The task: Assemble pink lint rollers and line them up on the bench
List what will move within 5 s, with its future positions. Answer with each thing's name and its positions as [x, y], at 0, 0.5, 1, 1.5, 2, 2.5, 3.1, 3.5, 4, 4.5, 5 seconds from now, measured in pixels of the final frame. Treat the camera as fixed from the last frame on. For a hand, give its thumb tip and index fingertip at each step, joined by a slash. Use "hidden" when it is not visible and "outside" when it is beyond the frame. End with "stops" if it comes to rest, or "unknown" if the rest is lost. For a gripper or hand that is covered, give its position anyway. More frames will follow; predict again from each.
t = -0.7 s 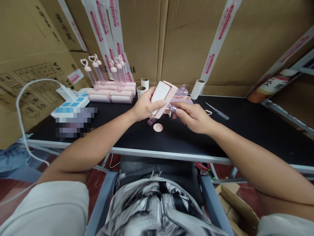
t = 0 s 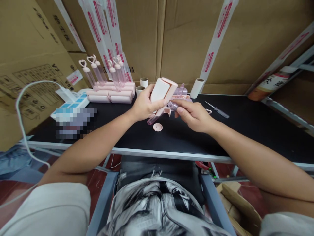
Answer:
pink lint roller head with white roll: [163, 96] [164, 101] [166, 102] [167, 104] [163, 97] [150, 87] [150, 87] [151, 86] [151, 88] [153, 92] [153, 86]
translucent purple handle: [174, 107] [172, 110] [173, 112] [174, 113] [182, 108] [173, 95] stops
pink heart-loop cap: [209, 111] [209, 111] [209, 111] [209, 111] [209, 111] [199, 95] [195, 95] [196, 96] [196, 96] [198, 94] [194, 96]
left hand: [170, 104]/[162, 91] [170, 108]/[167, 93] [172, 111]/[167, 96] [173, 112]/[166, 100] [169, 101]/[162, 92] [156, 88]/[150, 86] [158, 88]/[150, 86] [159, 87]/[151, 86] [161, 88]/[152, 88] [163, 88]/[155, 92] [163, 92]/[151, 83]
right hand: [177, 109]/[168, 103] [173, 112]/[164, 109] [172, 113]/[169, 117] [171, 114]/[173, 118] [191, 100]/[192, 100] [190, 104]/[194, 101] [184, 102]/[186, 96] [185, 101]/[186, 96] [187, 101]/[186, 97] [186, 99]/[189, 95] [188, 97]/[188, 100]

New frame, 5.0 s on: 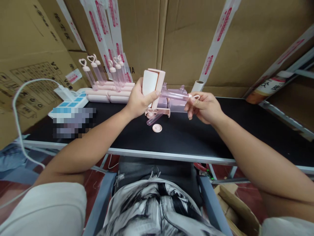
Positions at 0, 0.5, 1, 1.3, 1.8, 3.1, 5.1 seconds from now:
pink lint roller head with white roll: [153, 87] [155, 87] [167, 50] [142, 57] [169, 85] [176, 101] hidden
translucent purple handle: [175, 95] [172, 99] [171, 85] [140, 94] [153, 97] [162, 103] hidden
pink heart-loop cap: [194, 98] [187, 102] [184, 100] [158, 111] hidden hidden hidden
translucent purple roller cover: [178, 106] [178, 106] [178, 106] [178, 106] [181, 110] [179, 99] hidden
left hand: [163, 93]/[152, 84] [162, 102]/[152, 83] [165, 89]/[163, 82] [155, 77]/[160, 84] [163, 95]/[159, 98] [164, 105]/[162, 110] [170, 109]/[172, 107]
right hand: [188, 99]/[188, 102] [188, 99]/[186, 108] [188, 97]/[181, 103] [174, 105]/[175, 106] [184, 110]/[184, 103] [179, 105]/[179, 92] unknown

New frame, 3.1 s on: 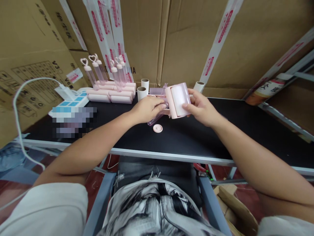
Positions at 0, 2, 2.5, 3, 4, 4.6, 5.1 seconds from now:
pink lint roller head with white roll: [178, 101] hidden hidden hidden [242, 96] stops
translucent purple handle: [164, 104] hidden hidden hidden [256, 81] stops
translucent purple roller cover: [181, 100] hidden hidden hidden [241, 98] stops
translucent purple handle: [183, 90] [183, 90] [183, 90] [183, 90] [182, 104] [187, 109] [190, 93]
left hand: [165, 106]/[163, 111] [171, 110]/[173, 107] [171, 112]/[173, 110] [159, 108]/[158, 111] [155, 101]/[155, 102] [160, 105]/[159, 106] [165, 107]/[166, 104]

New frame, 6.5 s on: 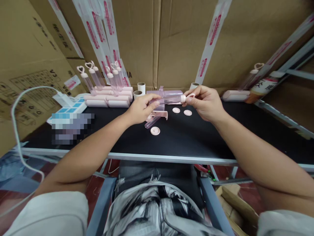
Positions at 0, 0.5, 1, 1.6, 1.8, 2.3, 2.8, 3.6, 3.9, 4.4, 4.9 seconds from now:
translucent purple handle: [168, 100] [168, 109] [162, 113] [164, 116] [163, 112] [163, 101] [183, 126] [181, 120] stops
pink heart-loop cap: [187, 98] [181, 106] [177, 111] [178, 114] [177, 107] [181, 104] [187, 111] [196, 121] stops
white adhesive paper roll: [194, 87] [194, 87] [194, 87] [194, 87] [194, 87] [194, 87] [194, 87] [193, 92] [195, 92] [194, 94] [174, 111]
left hand: [161, 103]/[161, 100] [165, 113]/[163, 113] [167, 116]/[163, 119] [168, 119]/[165, 120] [166, 116]/[165, 114] [165, 104]/[159, 98] [169, 118]/[168, 109] [167, 113]/[165, 114] [165, 112]/[164, 113] [165, 112]/[164, 113] [168, 117]/[176, 99]
right hand: [185, 101]/[192, 100] [177, 111]/[175, 108] [173, 115]/[172, 111] [175, 118]/[171, 113] [174, 109]/[174, 110] [184, 101]/[182, 102] [192, 129]/[192, 125] [196, 92]/[194, 84] [202, 85]/[206, 80] [198, 92]/[197, 88] [184, 99]/[186, 100]

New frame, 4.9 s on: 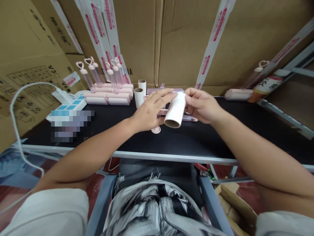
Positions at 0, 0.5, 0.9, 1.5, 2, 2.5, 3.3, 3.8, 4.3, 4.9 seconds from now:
white adhesive paper roll: [176, 109] [169, 116] [169, 113] [168, 114] [169, 114] [168, 116] [176, 105] [179, 100] [164, 93] [162, 94]
round pink end disc: [188, 111] [188, 111] [191, 104] [176, 107] [178, 109] [179, 113] hidden hidden hidden hidden
left hand: [170, 115]/[178, 97] [170, 129]/[170, 112] [171, 126]/[170, 110] [172, 125]/[165, 117] [171, 124]/[171, 111] [168, 123]/[176, 103] [124, 102]/[109, 93] [141, 92]/[137, 79] [167, 95]/[160, 83] [165, 90]/[155, 88]
right hand: [186, 97]/[188, 99] [185, 112]/[188, 108] [190, 106]/[192, 103] [175, 105]/[181, 105] [176, 106]/[173, 103] [176, 108]/[169, 105] [184, 98]/[181, 94] [189, 92]/[184, 93] [176, 99]/[178, 97] [178, 103]/[180, 103]

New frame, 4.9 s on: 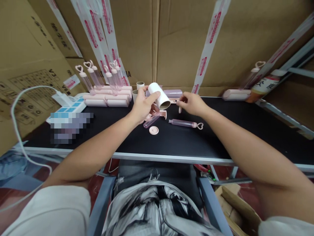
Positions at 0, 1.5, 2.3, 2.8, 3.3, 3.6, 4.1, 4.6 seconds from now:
white adhesive paper roll: [159, 96] [165, 99] [159, 94] [159, 93] [158, 93] [158, 92] [163, 97] [167, 103]
round pink end disc: [180, 109] [173, 105] hidden hidden hidden hidden hidden hidden
pink roller bracket: [174, 101] hidden [179, 101] [182, 102] [181, 100] [185, 99] [178, 114] [179, 115]
left hand: [162, 91]/[152, 89] [167, 91]/[162, 96] [165, 99]/[153, 83] [163, 96]/[151, 83] [162, 93]/[151, 84] [162, 91]/[150, 83] [168, 99]/[159, 86] [170, 109]/[166, 88]
right hand: [176, 104]/[178, 104] [167, 113]/[172, 113] [184, 99]/[181, 93] [190, 102]/[189, 101] [188, 106]/[191, 102] [193, 98]/[195, 95] [181, 94]/[178, 98] [182, 94]/[181, 100]

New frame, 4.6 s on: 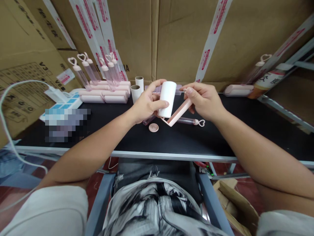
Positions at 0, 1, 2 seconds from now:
white adhesive paper roll: [167, 99] [168, 103] [169, 106]
pink roller bracket: [180, 112] [173, 111] [177, 102]
left hand: [171, 105]/[166, 83] [162, 115]/[178, 93] [160, 113]/[177, 95]
right hand: [184, 89]/[182, 95] [182, 97]/[179, 102] [175, 103]/[178, 99]

